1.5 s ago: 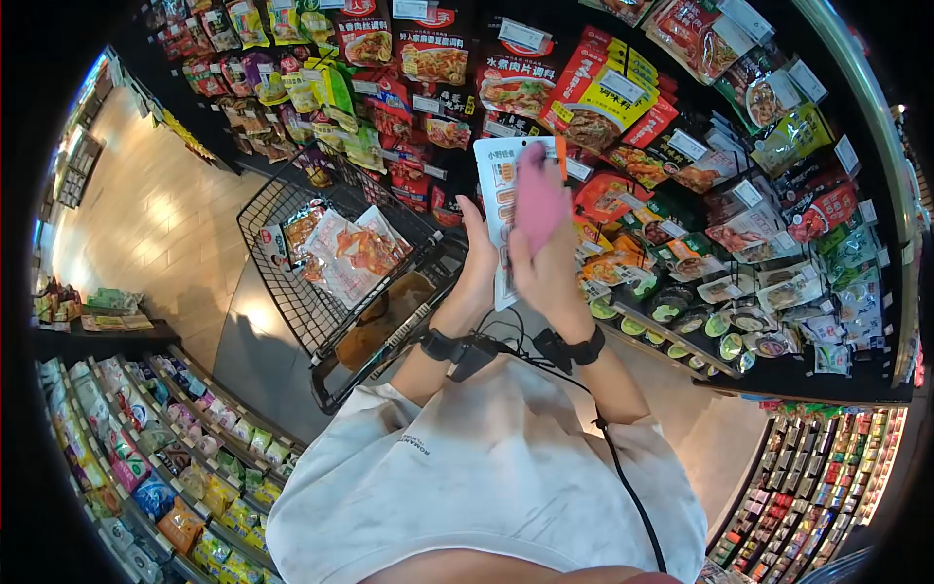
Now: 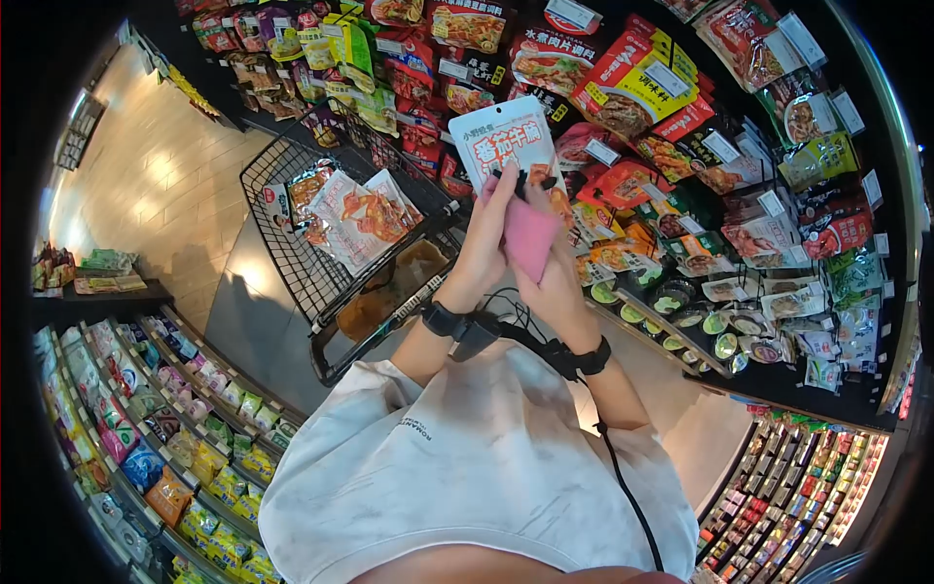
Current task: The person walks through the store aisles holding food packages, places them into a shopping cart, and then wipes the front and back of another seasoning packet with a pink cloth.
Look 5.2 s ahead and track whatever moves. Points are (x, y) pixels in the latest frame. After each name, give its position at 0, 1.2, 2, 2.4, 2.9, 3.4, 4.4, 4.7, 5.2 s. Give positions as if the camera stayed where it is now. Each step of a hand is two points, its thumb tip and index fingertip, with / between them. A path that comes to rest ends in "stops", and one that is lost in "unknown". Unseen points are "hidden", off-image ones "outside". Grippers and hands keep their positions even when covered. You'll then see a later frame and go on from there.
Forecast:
white and orange seasoning packet: (515, 172) (518, 175) (503, 180) (487, 179) (388, 210) stops
pink cloth: (527, 232) (583, 237) (613, 221) (567, 240) (553, 241) (602, 241) (723, 270) (708, 252) (687, 255)
left hand: (507, 167)/(517, 163) (482, 209)/(489, 194) (441, 195)/(476, 173) (423, 192)/(462, 170) (357, 196)/(364, 184) (504, 175)/(516, 169) (714, 263)/(716, 252) (709, 244)/(708, 236) (691, 247)/(686, 238)
right hand: (524, 242)/(532, 201) (559, 224)/(568, 203) (618, 228)/(619, 214) (564, 241)/(558, 233) (558, 241)/(555, 234) (605, 244)/(597, 236) (735, 285)/(722, 276) (707, 291)/(692, 288) (768, 337)/(770, 331)

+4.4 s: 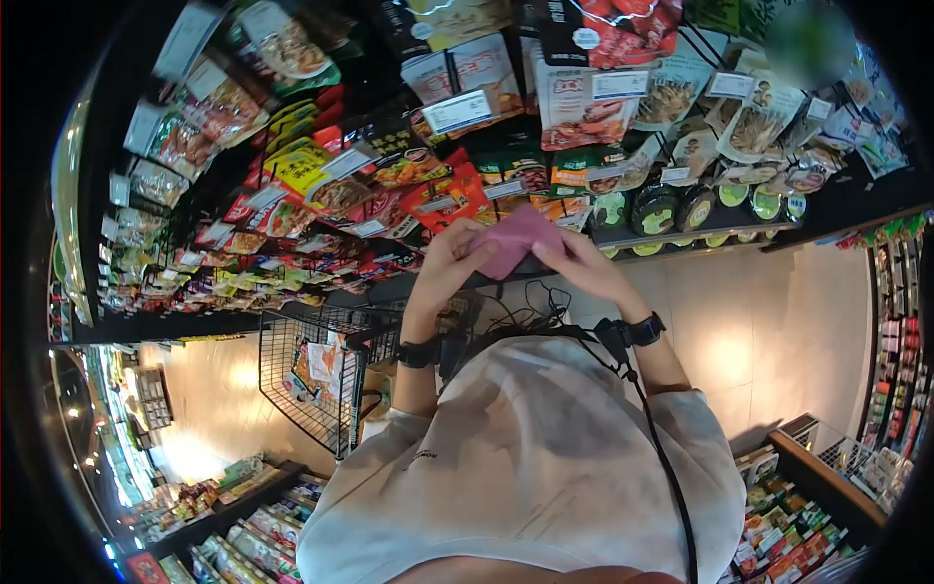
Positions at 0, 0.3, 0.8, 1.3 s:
pink cloth: (515, 241) (476, 242) (465, 266) (458, 276)
left hand: (492, 249)/(488, 231) (464, 238)/(458, 229) (450, 261)/(445, 253) (445, 273)/(440, 262)
right hand: (541, 246)/(533, 241) (592, 234)/(582, 240) (734, 217)/(731, 206) (627, 257)/(617, 253)

